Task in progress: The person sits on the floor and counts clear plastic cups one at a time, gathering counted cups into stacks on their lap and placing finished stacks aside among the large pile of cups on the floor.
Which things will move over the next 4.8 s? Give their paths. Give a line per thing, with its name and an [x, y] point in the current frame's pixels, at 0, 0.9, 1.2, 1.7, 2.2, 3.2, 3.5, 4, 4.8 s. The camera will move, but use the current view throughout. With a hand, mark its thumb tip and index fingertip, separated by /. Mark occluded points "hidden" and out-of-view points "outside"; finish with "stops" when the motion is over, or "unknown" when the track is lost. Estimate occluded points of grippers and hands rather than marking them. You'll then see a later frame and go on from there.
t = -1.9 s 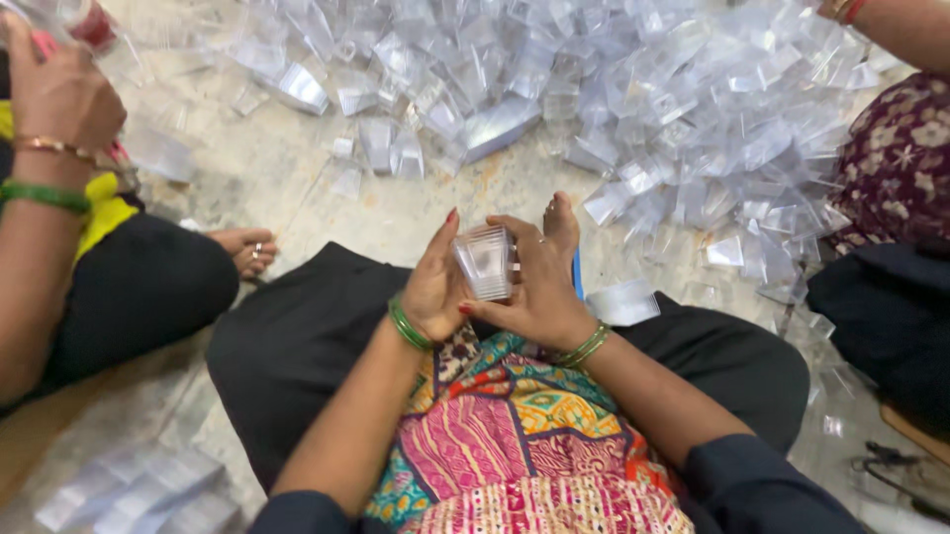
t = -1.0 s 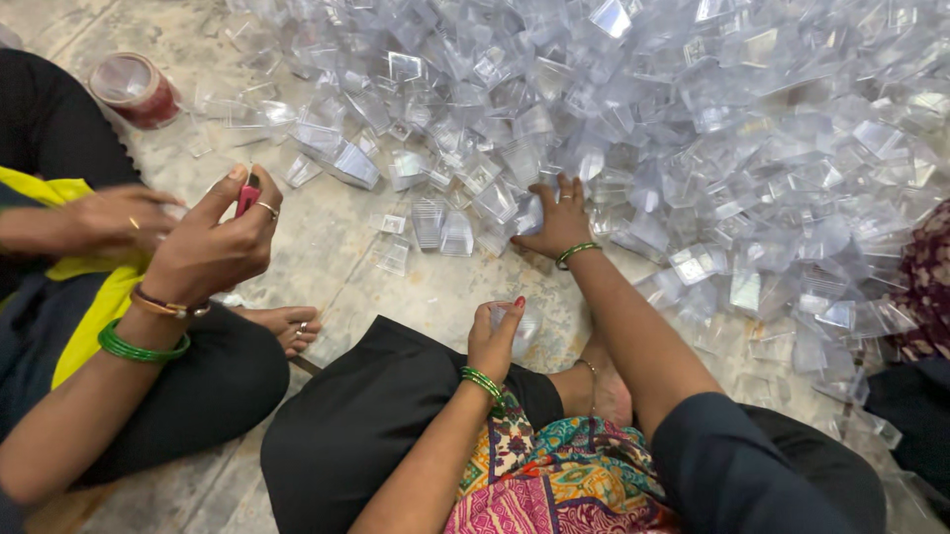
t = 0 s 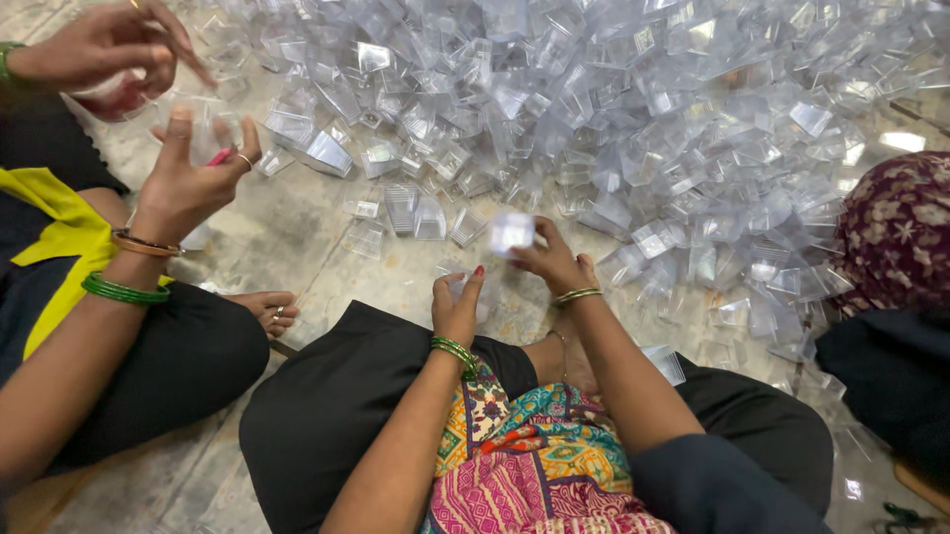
stack of clear plastic cups: [469, 298] [514, 325] [537, 337] [542, 362] [530, 354] [534, 361] [535, 365] [529, 352] [530, 353]
stack of nested clear plastic cups: [512, 233] [602, 296] [601, 299] [581, 308] [551, 296] [568, 291] [570, 285] [534, 279] [523, 287]
left hand: [478, 276]/[463, 279] [542, 356]/[519, 289] [560, 371]/[532, 299] [554, 344]/[525, 312] [540, 327]/[519, 308] [546, 333]/[528, 319] [548, 335]/[530, 321] [535, 320]/[530, 309] [540, 327]/[517, 312]
right hand: [514, 243]/[520, 219] [669, 282]/[582, 258] [660, 289]/[579, 256] [613, 285]/[576, 253] [555, 299]/[569, 254] [568, 300]/[582, 256] [572, 289]/[583, 259] [532, 266]/[544, 266] [551, 246]/[561, 254]

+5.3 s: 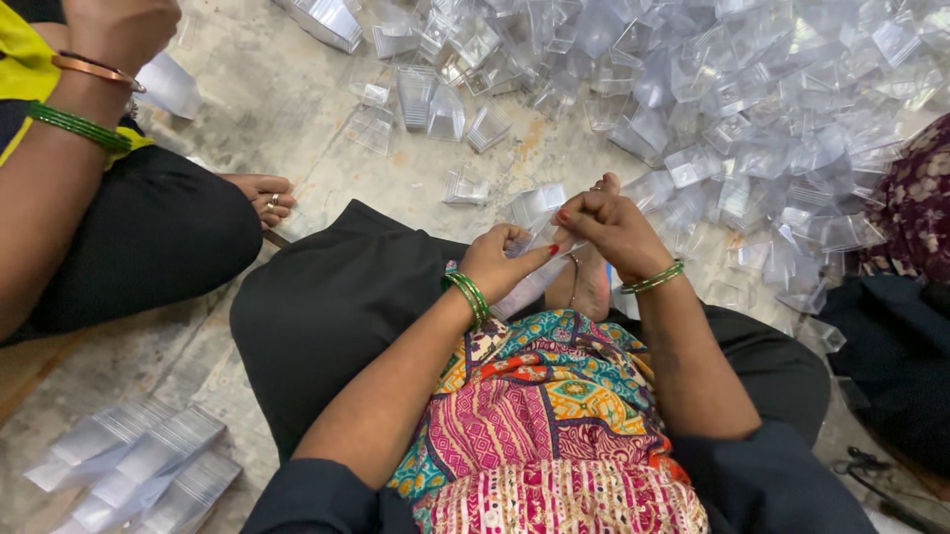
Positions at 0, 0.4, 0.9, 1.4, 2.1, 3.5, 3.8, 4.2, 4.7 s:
stack of clear plastic cups: [528, 277] [531, 282] [532, 281] [528, 277] [531, 286] [529, 286] [532, 260] [534, 254] [532, 263]
left hand: [550, 254]/[522, 238] [553, 261]/[528, 240] [552, 261]/[534, 242] [540, 237]/[540, 240] [554, 277]/[543, 224] [554, 272]/[543, 227] [552, 268]/[540, 235] [558, 268]/[539, 215] [557, 266]/[537, 214]
right hand: [565, 218]/[558, 227] [582, 212]/[568, 221] [572, 200]/[575, 203] [583, 235]/[576, 198] [601, 237]/[594, 200] [608, 245]/[604, 189] [593, 257]/[584, 201] [586, 244]/[584, 196] [568, 277]/[553, 213]

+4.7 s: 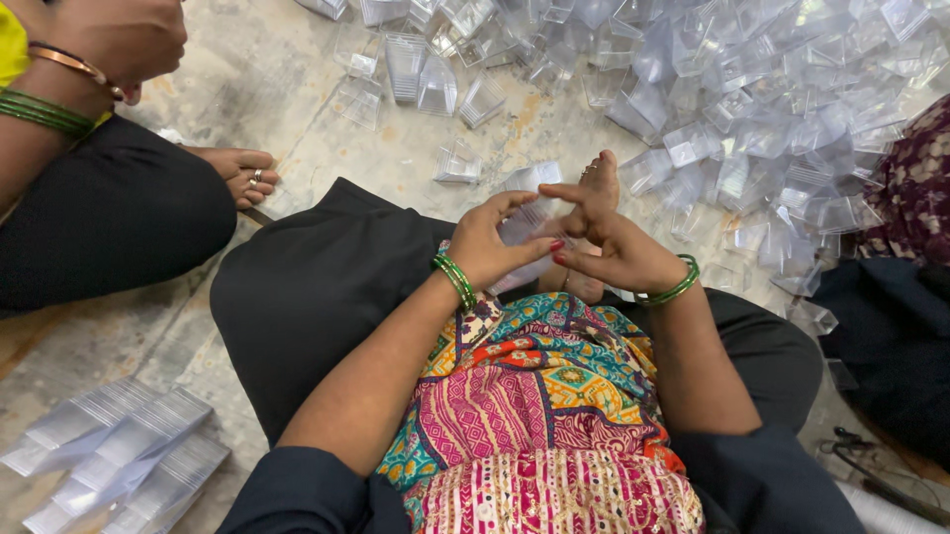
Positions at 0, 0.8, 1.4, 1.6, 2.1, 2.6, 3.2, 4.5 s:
stack of clear plastic cups: [525, 245] [523, 231] [502, 253] [511, 274] [520, 261] [510, 242] [535, 282] [529, 272]
stack of nested clear plastic cups: [534, 178] [534, 178] [529, 179] [544, 177] [590, 156] [569, 174] [578, 194] [544, 181]
left hand: [551, 248]/[532, 194] [541, 227]/[509, 183] [509, 207]/[512, 213] [532, 231]/[531, 231] [534, 219]/[546, 202] [485, 188]/[546, 171] [556, 291]/[578, 242] [548, 267]/[564, 208]
right hand: [562, 259]/[548, 193] [560, 220]/[556, 173] [523, 202]/[542, 152] [545, 184]/[564, 155] [592, 171]/[587, 159] [596, 173]/[587, 148] [587, 208]/[597, 153] [654, 204]/[650, 153]

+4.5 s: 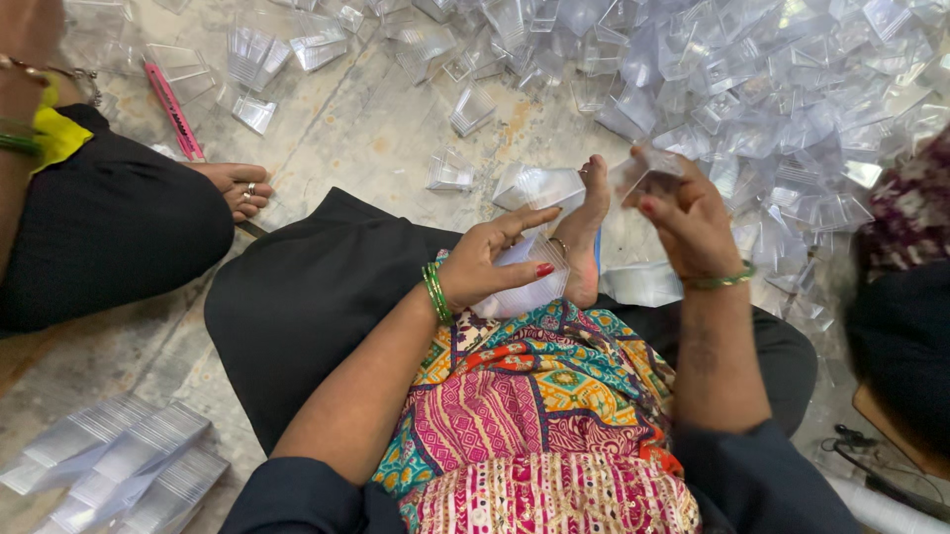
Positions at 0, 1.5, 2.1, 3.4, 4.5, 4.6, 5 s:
stack of clear plastic cups: [522, 277] [514, 288] [513, 278] [523, 293] [511, 284] stops
clear plastic cup: hidden hidden hidden [637, 281] [584, 236] [582, 222] [566, 239]
left hand: [541, 272]/[556, 213] [534, 284]/[549, 229] [526, 258]/[548, 221] [539, 297]/[561, 247] [528, 271]/[542, 242] [535, 272]/[540, 240] [542, 279]/[524, 238]
right hand: [644, 206]/[639, 156] [532, 239]/[547, 194] [577, 209]/[571, 178] [635, 272]/[688, 262] [614, 230]/[604, 201] [614, 228]/[613, 195] [594, 250]/[583, 209]

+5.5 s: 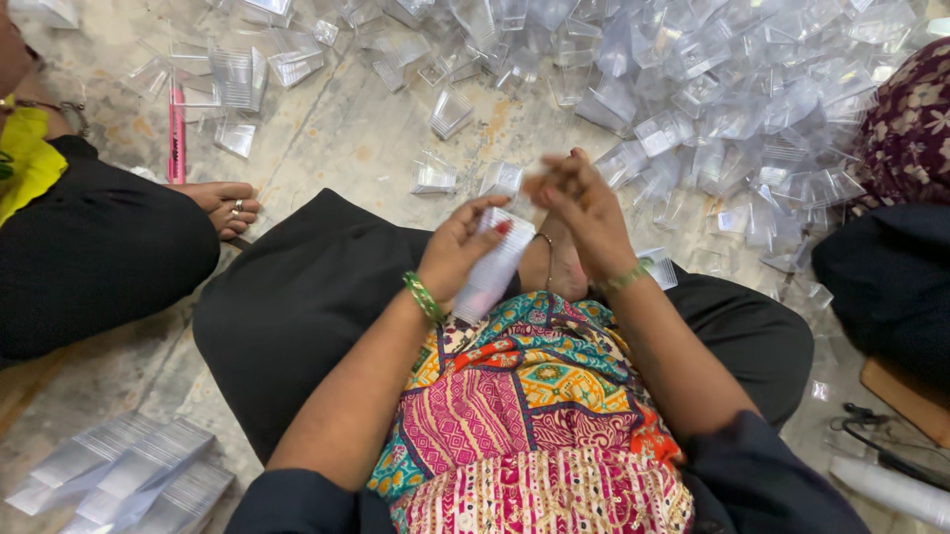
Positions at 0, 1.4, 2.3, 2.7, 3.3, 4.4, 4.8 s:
stack of clear plastic cups: [493, 264] [485, 262] [534, 262] [522, 264] [510, 262] [499, 277] [486, 272]
stack of nested clear plastic cups: [503, 179] [566, 201] [600, 250] hidden hidden hidden hidden
left hand: [506, 231]/[507, 199] [500, 227]/[500, 191] [537, 286]/[533, 229] [532, 274]/[514, 206] [530, 261]/[533, 198] [521, 261]/[514, 205] [507, 244]/[496, 194]
right hand: [541, 195]/[541, 160] [579, 239]/[584, 194] [596, 281]/[588, 226] [545, 235]/[526, 194] [591, 154]/[545, 155] [583, 189]/[584, 168] [534, 195]/[531, 184]

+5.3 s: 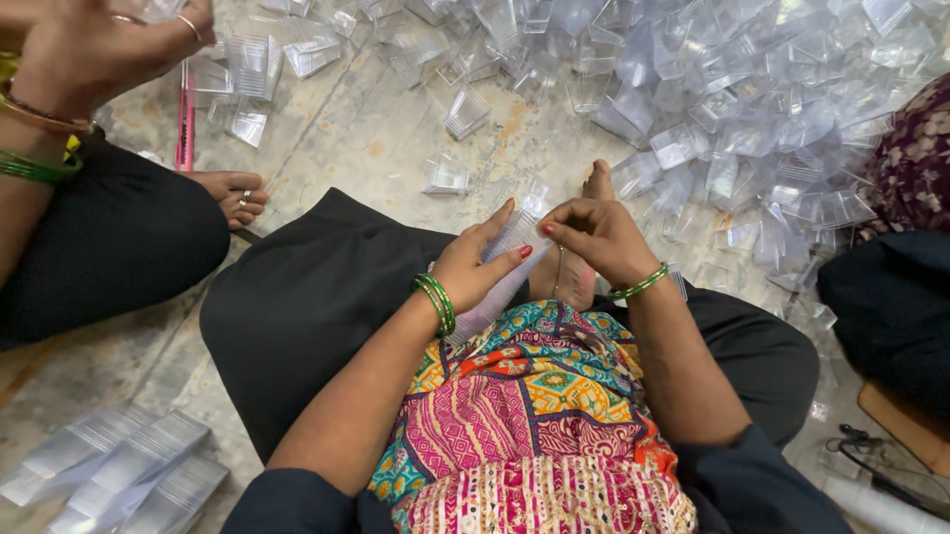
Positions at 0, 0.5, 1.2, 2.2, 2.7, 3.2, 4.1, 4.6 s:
left hand: [524, 256]/[509, 199] [524, 259]/[511, 201] [525, 257]/[512, 202] [528, 262]/[516, 209] [531, 266]/[526, 211] [531, 265]/[526, 212] [521, 253]/[511, 206] [525, 255]/[511, 208]
right hand: [549, 231]/[543, 232] [562, 219]/[564, 219] [564, 199]/[568, 194] [576, 227]/[568, 226] [564, 230]/[557, 230] [566, 229]/[560, 229] [558, 208]/[556, 202] [546, 227]/[537, 227]

